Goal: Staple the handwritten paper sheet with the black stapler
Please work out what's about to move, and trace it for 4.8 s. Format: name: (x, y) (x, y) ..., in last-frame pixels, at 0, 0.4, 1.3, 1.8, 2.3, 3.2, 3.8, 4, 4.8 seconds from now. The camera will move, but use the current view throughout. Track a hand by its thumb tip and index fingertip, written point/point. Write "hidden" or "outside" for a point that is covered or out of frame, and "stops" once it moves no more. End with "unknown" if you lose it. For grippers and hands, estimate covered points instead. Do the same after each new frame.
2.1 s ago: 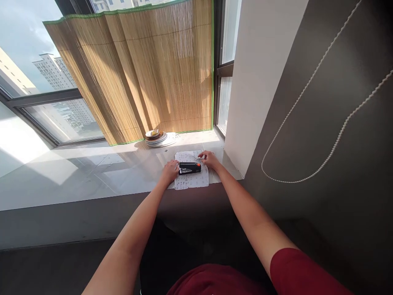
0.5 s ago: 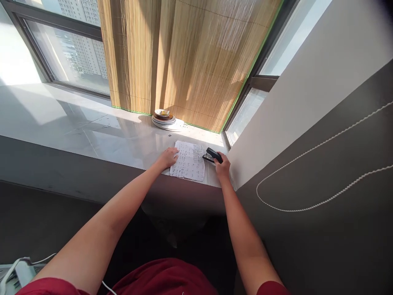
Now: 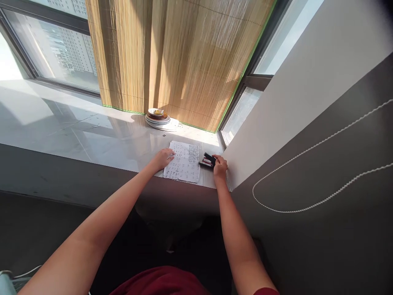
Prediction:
black stapler: (208, 161) (209, 159) (203, 160) (203, 161) (202, 161) (193, 159) (193, 161) (193, 160) (182, 153)
left hand: (173, 157)/(176, 156) (190, 160)/(191, 154) (197, 170)/(203, 168) (198, 170)/(203, 168) (198, 170)/(203, 168) (176, 148)/(178, 149) (169, 148)/(175, 146) (168, 148)/(175, 145) (166, 147)/(174, 145)
right hand: (215, 159)/(210, 155) (213, 158)/(210, 153) (206, 160)/(201, 154) (207, 160)/(201, 154) (204, 162)/(198, 158) (194, 161)/(194, 156) (202, 162)/(195, 155) (201, 159)/(195, 154) (185, 160)/(177, 158)

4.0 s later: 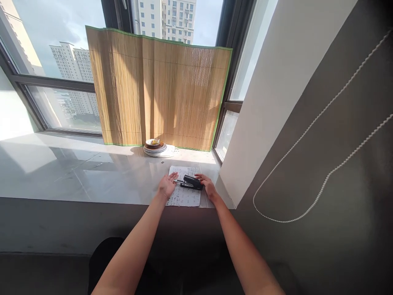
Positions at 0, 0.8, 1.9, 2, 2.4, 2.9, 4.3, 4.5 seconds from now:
black stapler: (192, 183) (181, 178) (197, 181) stops
left hand: (168, 174)/(174, 170) (166, 173)/(173, 170) (179, 171)/(182, 174) (180, 172)/(183, 175) (180, 172)/(180, 172) (180, 173)/(179, 177) (164, 168)/(166, 165) (162, 169)/(166, 170)
right hand: (200, 180)/(194, 176) (185, 184)/(178, 182) (183, 179)/(179, 170) (181, 179)/(173, 172) (183, 176)/(175, 171) (205, 170)/(204, 169) (203, 178)/(203, 176) (203, 178)/(203, 176)

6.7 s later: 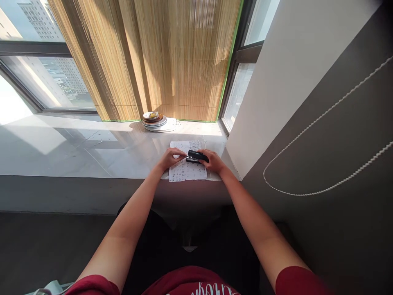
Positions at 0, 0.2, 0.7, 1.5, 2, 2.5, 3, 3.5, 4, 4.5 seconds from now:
black stapler: (197, 157) (197, 157) (199, 155) (199, 155) (199, 155) (203, 152) (195, 156) (191, 149) (202, 154) (187, 155)
handwritten paper sheet: (187, 161) (187, 161) (187, 161) (187, 161) (187, 161) (187, 161) (187, 161) (189, 161) (200, 166) (185, 166)
left hand: (186, 157)/(188, 156) (185, 157)/(188, 156) (186, 157)/(188, 156) (184, 157)/(187, 157) (185, 158)/(187, 157) (184, 155)/(186, 154) (183, 158)/(183, 154) (172, 145)/(171, 148) (168, 148)/(169, 149) (135, 157)/(132, 151)
right hand: (200, 160)/(195, 152) (199, 160)/(195, 152) (201, 155)/(198, 150) (201, 155)/(198, 151) (201, 155)/(198, 151) (204, 153)/(201, 148) (197, 158)/(193, 152) (191, 153)/(190, 147) (206, 152)/(206, 150) (194, 146)/(193, 142)

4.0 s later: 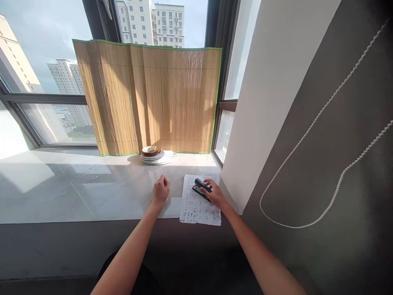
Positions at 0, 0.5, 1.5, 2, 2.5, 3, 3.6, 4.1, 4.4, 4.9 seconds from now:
black stapler: (202, 189) (188, 191) stops
handwritten paper sheet: (200, 201) (185, 202) stops
left hand: (167, 181)/(168, 182) (132, 192)/(129, 186) (131, 193)/(129, 187) (171, 192)/(175, 185) stops
right hand: (204, 185)/(204, 182) (192, 177)/(191, 173) (183, 178)/(183, 172) (188, 175)/(186, 175) (192, 187)/(188, 182) (196, 188)/(192, 191) (193, 187)/(191, 192) stops

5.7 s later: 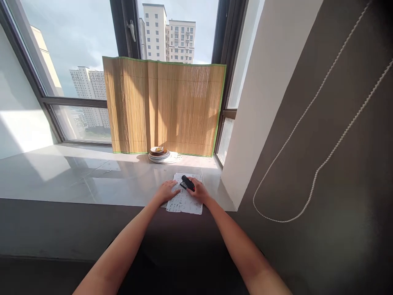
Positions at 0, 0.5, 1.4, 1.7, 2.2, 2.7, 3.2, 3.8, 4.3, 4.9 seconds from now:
black stapler: (188, 184) (213, 185) (211, 188) (208, 188) (207, 188) (206, 187) (208, 188) (210, 185) (194, 182) (185, 183)
left hand: (179, 190)/(178, 183) (178, 190)/(176, 184) (195, 197)/(201, 192) (195, 198)/(204, 194) (196, 199)/(204, 195) (196, 199)/(205, 195) (196, 199)/(204, 195) (178, 177)/(184, 177) (170, 187)/(174, 184) (171, 186)/(174, 184)
right hand: (188, 189)/(186, 179) (216, 185)/(212, 179) (212, 188)/(207, 181) (209, 189)/(203, 180) (207, 188)/(201, 182) (209, 189)/(201, 182) (211, 189)/(204, 180) (212, 187)/(213, 182) (194, 184)/(196, 180) (191, 179)/(188, 177)

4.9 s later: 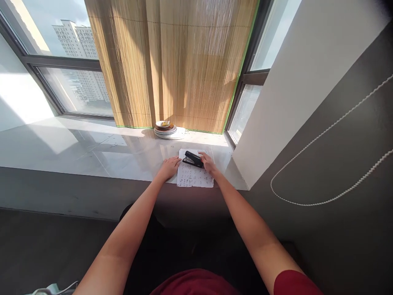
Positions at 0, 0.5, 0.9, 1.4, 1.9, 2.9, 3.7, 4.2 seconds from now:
black stapler: (193, 160) (192, 159) (183, 156) (189, 155) (193, 160) stops
left hand: (179, 162)/(182, 160) (182, 166)/(178, 155) (173, 159)/(171, 151) (169, 155)/(170, 155) (178, 162)/(179, 159) (177, 160)/(175, 163) (178, 152)/(177, 153) (177, 159)/(183, 158)
right hand: (201, 156)/(197, 154) (196, 156)/(194, 155) (187, 161)/(180, 159) (189, 159)/(187, 153) (175, 165)/(173, 163) (213, 154)/(214, 151) (211, 157)/(208, 158) (211, 152)/(208, 155)

